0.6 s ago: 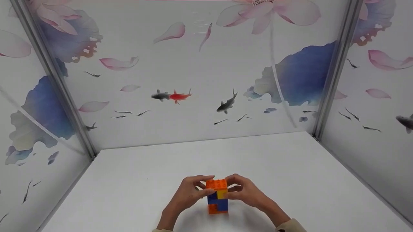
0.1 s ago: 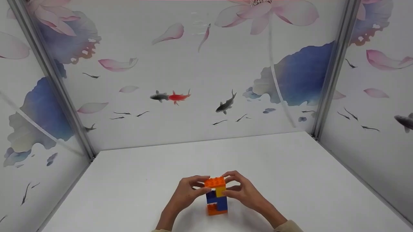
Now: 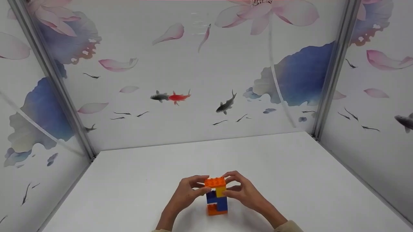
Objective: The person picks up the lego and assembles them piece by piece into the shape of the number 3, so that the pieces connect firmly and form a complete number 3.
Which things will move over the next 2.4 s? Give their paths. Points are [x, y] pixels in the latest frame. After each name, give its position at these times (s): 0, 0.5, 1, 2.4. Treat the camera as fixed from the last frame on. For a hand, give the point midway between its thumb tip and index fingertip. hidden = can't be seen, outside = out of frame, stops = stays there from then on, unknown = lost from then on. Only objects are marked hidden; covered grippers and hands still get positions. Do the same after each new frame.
orange, yellow and blue lego assembly: [217, 196] [219, 196] [223, 190] [226, 190]
left hand: [215, 181] [216, 191] [218, 190] [224, 195]
right hand: [225, 182] [226, 180] [232, 175] [233, 179]

